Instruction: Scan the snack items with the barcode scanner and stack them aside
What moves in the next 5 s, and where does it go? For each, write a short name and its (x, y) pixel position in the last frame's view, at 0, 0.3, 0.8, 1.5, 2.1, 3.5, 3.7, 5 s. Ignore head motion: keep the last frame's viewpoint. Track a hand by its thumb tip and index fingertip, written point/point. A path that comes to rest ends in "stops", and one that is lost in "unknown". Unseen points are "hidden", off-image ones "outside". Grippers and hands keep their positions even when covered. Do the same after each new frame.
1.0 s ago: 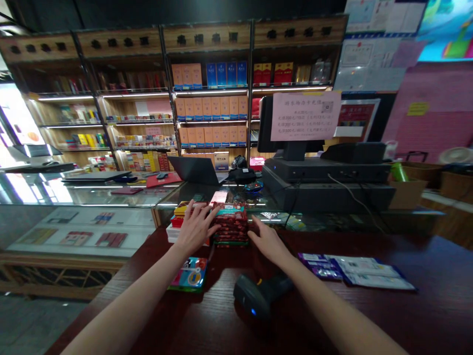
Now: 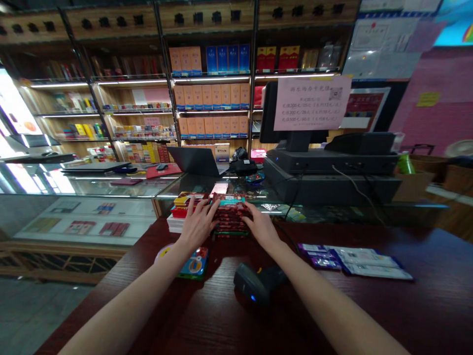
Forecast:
right hand: (243, 218)/(242, 202) (243, 218)/(242, 202) (242, 217)/(241, 202) (241, 221)/(240, 203) (252, 219)/(248, 202) (246, 212)/(242, 208) (247, 211)/(241, 207) (247, 213)/(245, 214)

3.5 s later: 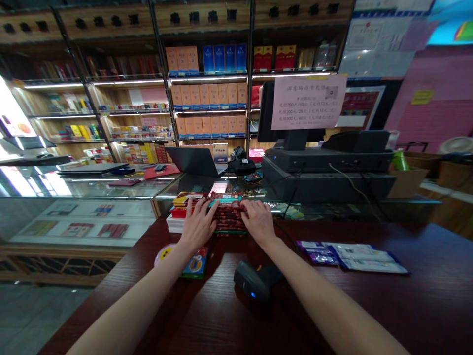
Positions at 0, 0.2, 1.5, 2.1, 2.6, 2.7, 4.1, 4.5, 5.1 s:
left hand: (215, 220)/(218, 201) (214, 219)/(219, 201) (216, 219)/(220, 201) (215, 218)/(221, 201) (217, 219)/(221, 200) (217, 218)/(221, 199) (295, 233)/(299, 222) (302, 241)/(301, 235) (304, 242)/(300, 240)
right hand: (244, 210)/(241, 207) (245, 209)/(240, 205) (246, 211)/(243, 213) (252, 214)/(249, 214) (261, 217)/(256, 215) (263, 217)/(258, 215) (337, 233)/(327, 228) (337, 240)/(327, 238) (330, 242)/(321, 243)

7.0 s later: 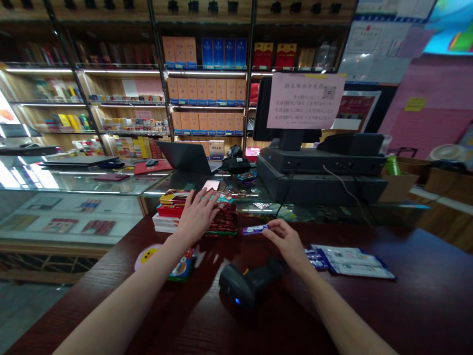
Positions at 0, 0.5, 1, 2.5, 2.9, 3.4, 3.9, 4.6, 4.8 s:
black handheld barcode scanner: (246, 284) (246, 284) (246, 284) (246, 284) (247, 282) (246, 267) (250, 251) (250, 251) (249, 257)
small purple snack packet: (255, 230) (258, 230) (254, 230) (226, 228) (215, 222) (211, 221) stops
left hand: (217, 209)/(221, 197) (225, 207)/(222, 201) (225, 219)/(227, 209) (215, 229)/(215, 225) (201, 225)/(202, 222) (198, 224)/(198, 219) stops
right hand: (263, 230)/(268, 229) (265, 230)/(270, 229) (261, 234)/(266, 228) (255, 251)/(250, 237) (264, 297)/(244, 259) (260, 277)/(245, 257) (256, 265)/(249, 245) (256, 265)/(250, 246) (256, 274)/(248, 252)

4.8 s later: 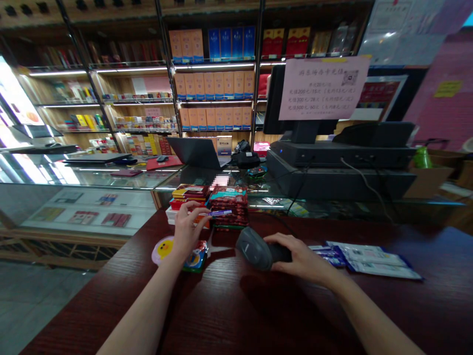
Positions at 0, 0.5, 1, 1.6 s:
black handheld barcode scanner: (262, 251) (257, 271) stops
small purple snack packet: (221, 213) (219, 214) (223, 218) (232, 232)
left hand: (208, 215)/(208, 212) (207, 216)/(207, 212) (211, 219)/(212, 217) (224, 232)/(226, 232)
right hand: (270, 268)/(261, 246) (272, 288)/(258, 265) (272, 293)/(257, 265) (253, 244)/(245, 233)

